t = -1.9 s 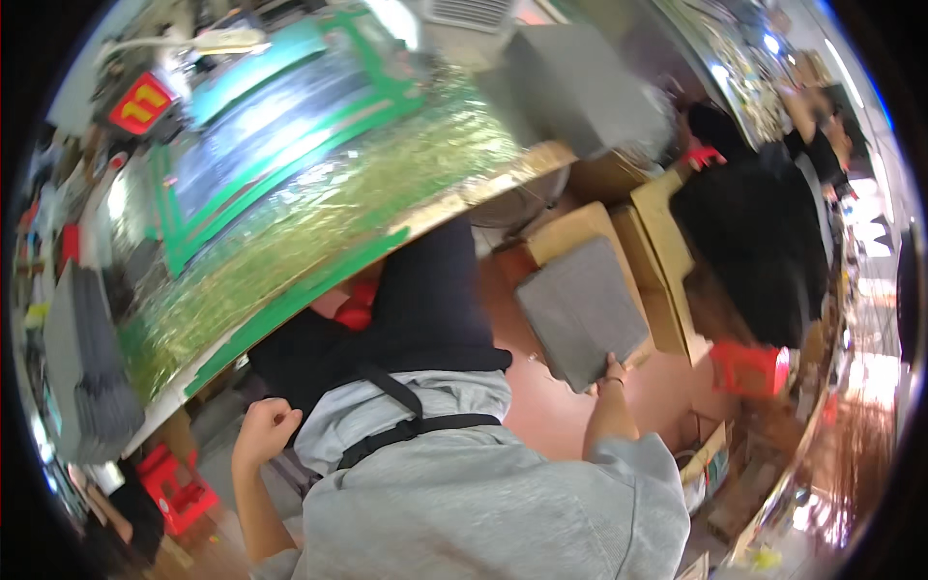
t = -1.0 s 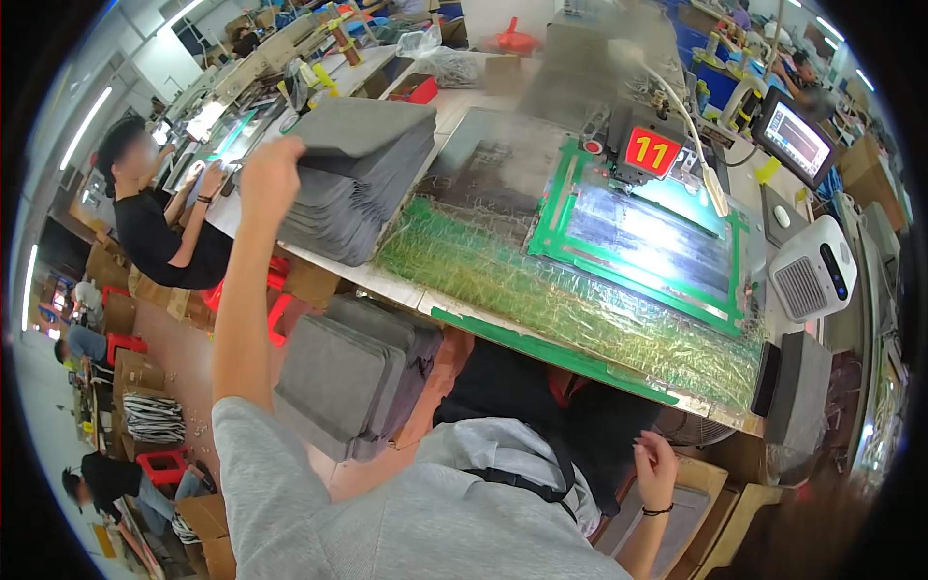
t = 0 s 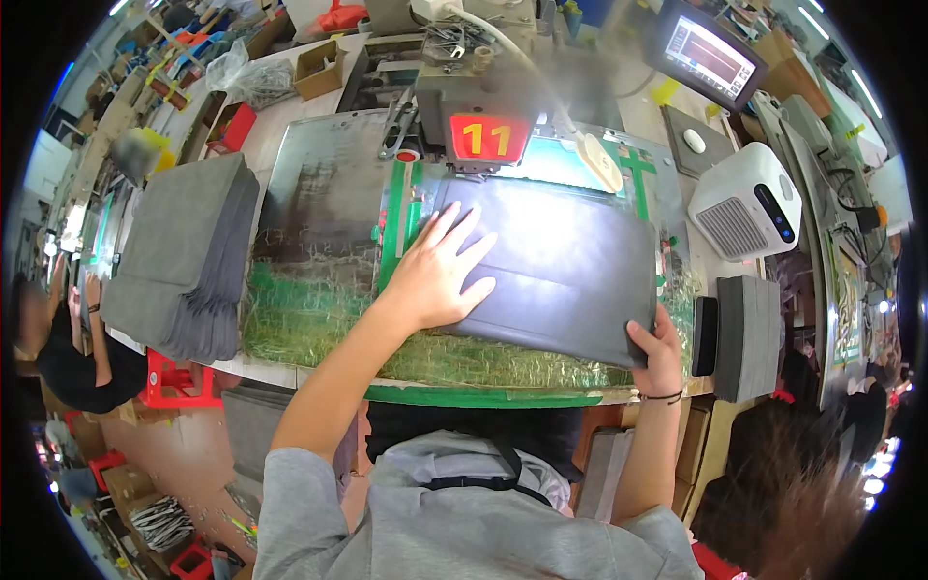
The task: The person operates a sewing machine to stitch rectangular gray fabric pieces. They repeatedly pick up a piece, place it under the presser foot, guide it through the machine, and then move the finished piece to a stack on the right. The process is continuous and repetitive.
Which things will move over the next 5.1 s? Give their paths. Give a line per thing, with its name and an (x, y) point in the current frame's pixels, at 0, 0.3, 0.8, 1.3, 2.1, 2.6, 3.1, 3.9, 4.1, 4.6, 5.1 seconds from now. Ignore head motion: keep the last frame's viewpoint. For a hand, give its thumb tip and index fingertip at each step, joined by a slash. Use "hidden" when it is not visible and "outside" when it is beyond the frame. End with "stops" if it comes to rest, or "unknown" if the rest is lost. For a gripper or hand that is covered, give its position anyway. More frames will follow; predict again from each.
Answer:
large gray fabric piece: (539, 273) (539, 257) (540, 255) (524, 254) (530, 262) (534, 264) (522, 263) (529, 266) (528, 267) (526, 268) (519, 265)
small gray fabric panel: (754, 336) (754, 336) (754, 336) (754, 336) (755, 331) (690, 287) (544, 244) (545, 245) (549, 249) (548, 251) (537, 247)
left hand: (485, 283)/(493, 237) (483, 268)/(488, 224) (480, 254)/(482, 216) (468, 250)/(470, 212) (470, 252)/(473, 212) (478, 260)/(476, 223) (457, 251)/(475, 225) (455, 250)/(470, 220) (457, 254)/(471, 218) (463, 267)/(472, 217) (442, 260)/(467, 218)
right hand: (630, 324)/(639, 290) (638, 295)/(650, 262) (636, 288)/(654, 256) (622, 283)/(630, 262) (746, 359)/(751, 342) (704, 372)/(704, 348) (627, 309)/(608, 275) (630, 291)/(606, 255) (625, 271)/(602, 235) (613, 266)/(599, 235) (605, 267)/(595, 234)

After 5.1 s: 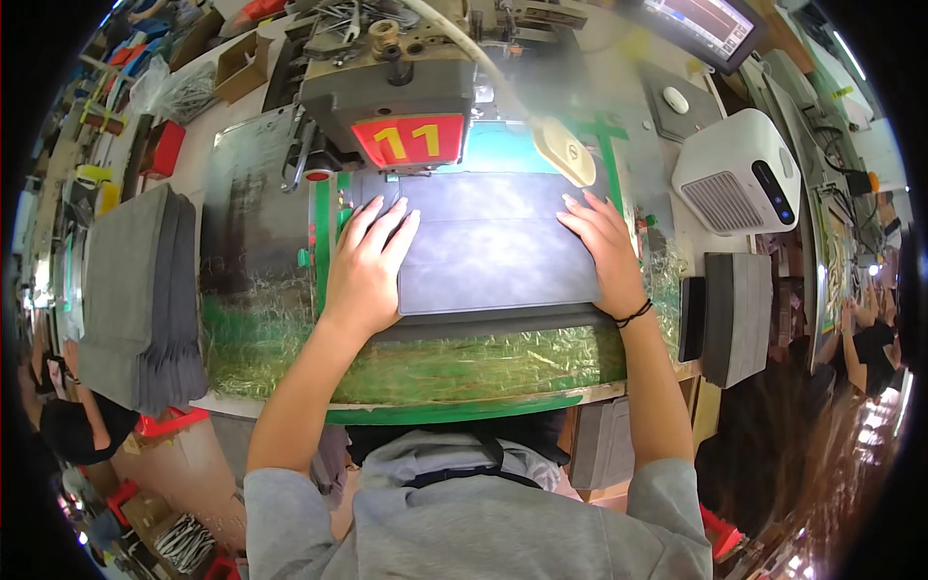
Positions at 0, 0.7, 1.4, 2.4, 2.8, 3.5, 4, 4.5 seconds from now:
large gray fabric piece: (481, 252) (445, 255) (395, 257) (375, 259) (401, 256) (447, 251) (477, 250) (506, 248)
small gray fabric panel: (496, 244) (448, 244) (393, 247) (375, 250) (401, 246) (450, 243) (485, 241) (517, 240)
left hand: (393, 264)/(414, 214) (343, 262)/(366, 219) (298, 261)/(317, 224) (280, 262)/(296, 224) (305, 263)/(319, 222) (345, 265)/(366, 217) (377, 264)/(401, 213) (415, 258)/(437, 208)
right hand: (578, 251)/(564, 216) (537, 253)/(519, 216) (492, 255)/(465, 217) (467, 251)/(441, 218) (498, 249)/(470, 217) (541, 244)/(518, 214) (568, 241)/(552, 215) (595, 245)/(587, 216)

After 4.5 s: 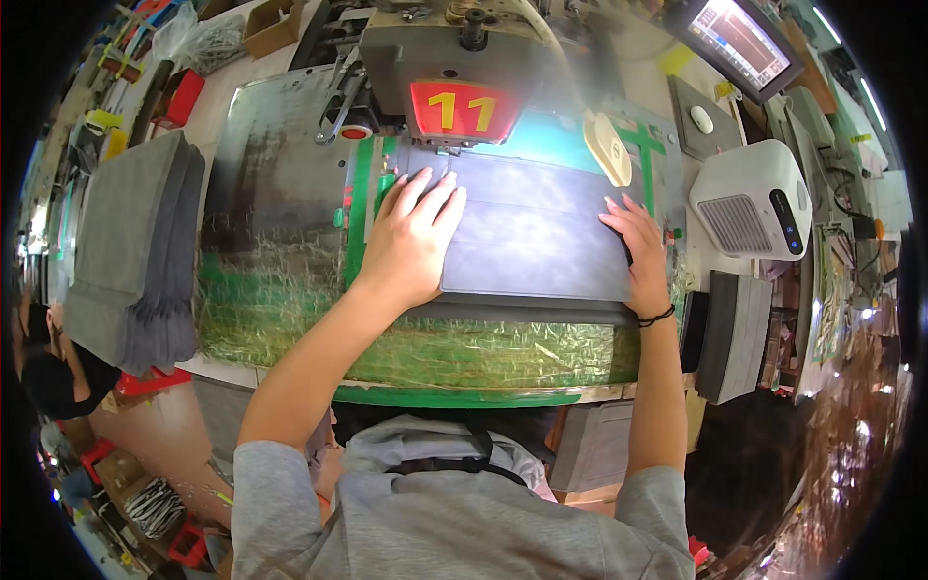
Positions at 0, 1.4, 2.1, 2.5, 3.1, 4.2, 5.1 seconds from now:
large gray fabric piece: (522, 239) (477, 215) (560, 425) (596, 443) (637, 490) stops
small gray fabric panel: (536, 232) (484, 208) (566, 402) (606, 442) (641, 485) stops
left hand: (431, 237)/(460, 189) (361, 288)/(360, 286) (470, 483)/(481, 463) (476, 446)/(473, 437) (466, 427)/(462, 418) (467, 421)/(460, 412) (103, 316)/(94, 301)
right hand: (609, 248)/(606, 218) (636, 363)/(623, 355) (587, 458)/(599, 440) (594, 481)/(597, 485) (733, 284)/(755, 259) (720, 251)/(751, 222) (579, 343)/(587, 332)

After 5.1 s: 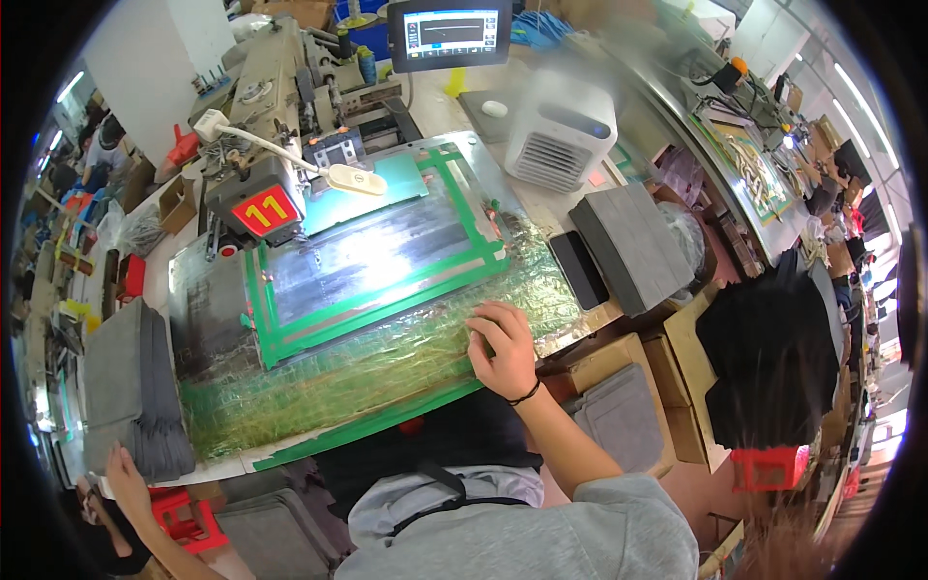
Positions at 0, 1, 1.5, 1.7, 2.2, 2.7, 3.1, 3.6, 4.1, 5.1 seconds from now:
large gray fabric piece: (113, 380) (114, 374) (123, 379) (213, 423) (404, 335) (401, 288) (400, 285) (388, 286) (389, 288) (398, 285)
left hand: (119, 444)/(109, 434) (125, 444)/(117, 431) (75, 433)/(75, 424) (258, 480)/(249, 473) (310, 354)/(290, 320) (319, 304)/(305, 284) (314, 299)/(300, 282) stops
right hand: (480, 336)/(475, 321) (482, 331)/(478, 318) (459, 366)/(456, 353) (406, 431)/(378, 416) (519, 358)/(518, 310) (509, 285)/(518, 254) (502, 270)/(510, 239) (486, 268)/(488, 237) (480, 268)/(481, 245) (661, 275)/(656, 256)

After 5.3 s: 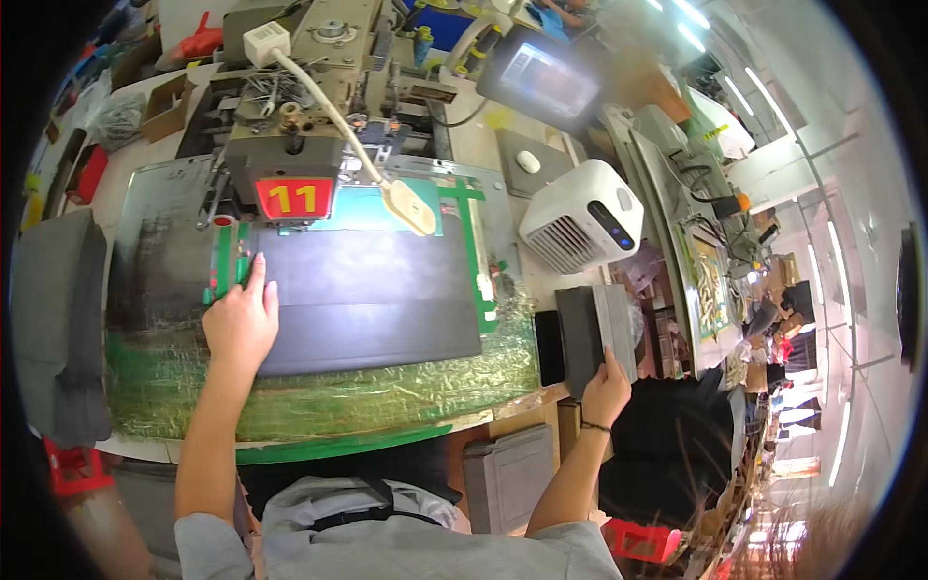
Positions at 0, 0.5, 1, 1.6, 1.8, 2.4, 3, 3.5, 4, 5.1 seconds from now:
large gray fabric piece: (365, 297) (359, 297) (356, 301) (355, 302) (356, 303) (360, 307) (359, 301) (340, 304) (316, 307) (250, 310)
small gray fabric panel: (612, 331) (378, 308) (367, 292) (370, 291) (371, 293) (372, 295) (370, 291) (349, 294) (320, 296) (254, 299)
left hand: (271, 286)/(260, 257) (297, 314)/(318, 289) (282, 306)/(303, 263) (280, 306)/(299, 265) (281, 304)/(299, 264) (264, 308)/(298, 263) (279, 309)/(303, 266) (253, 310)/(284, 267) (231, 311)/(252, 269) (181, 309)/(194, 271)
right hand: (604, 369)/(606, 349) (435, 375)/(414, 358) (452, 343)/(428, 309) (457, 336)/(428, 302) (458, 314)/(426, 281) (454, 300)/(423, 271) (446, 295)/(428, 270) (426, 297)/(410, 272) (400, 301)/(380, 273) (332, 305)/(315, 275)

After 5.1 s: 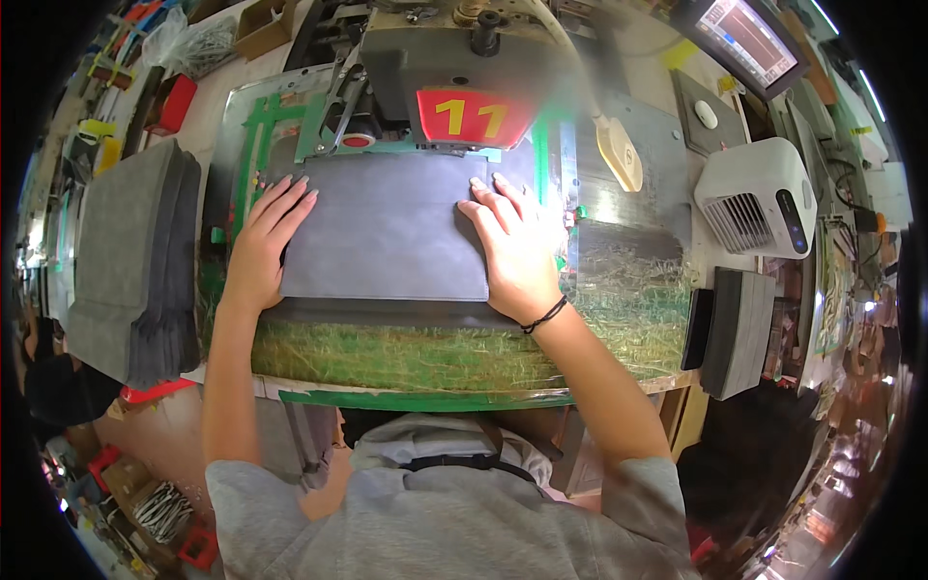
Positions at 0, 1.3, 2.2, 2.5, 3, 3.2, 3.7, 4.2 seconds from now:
large gray fabric piece: (383, 239) (439, 238) (493, 240) (512, 239) (524, 237) (512, 239) (506, 236) (525, 235)
small gray fabric panel: (389, 229) (443, 229) (504, 230) (526, 229) (539, 227) (527, 228) (518, 227) (542, 227)
left hand: (294, 236)/(312, 194) (322, 231)/(360, 189) (380, 235)/(424, 188) (409, 236)/(451, 189) unknown
right hand: (484, 241)/(466, 204) (544, 243)/(519, 207) (600, 244)/(578, 214) (616, 248)/(599, 217) (625, 250)/(613, 219) (614, 245)/(602, 217) (627, 230)/(614, 218) (352, 129)/(317, 164)

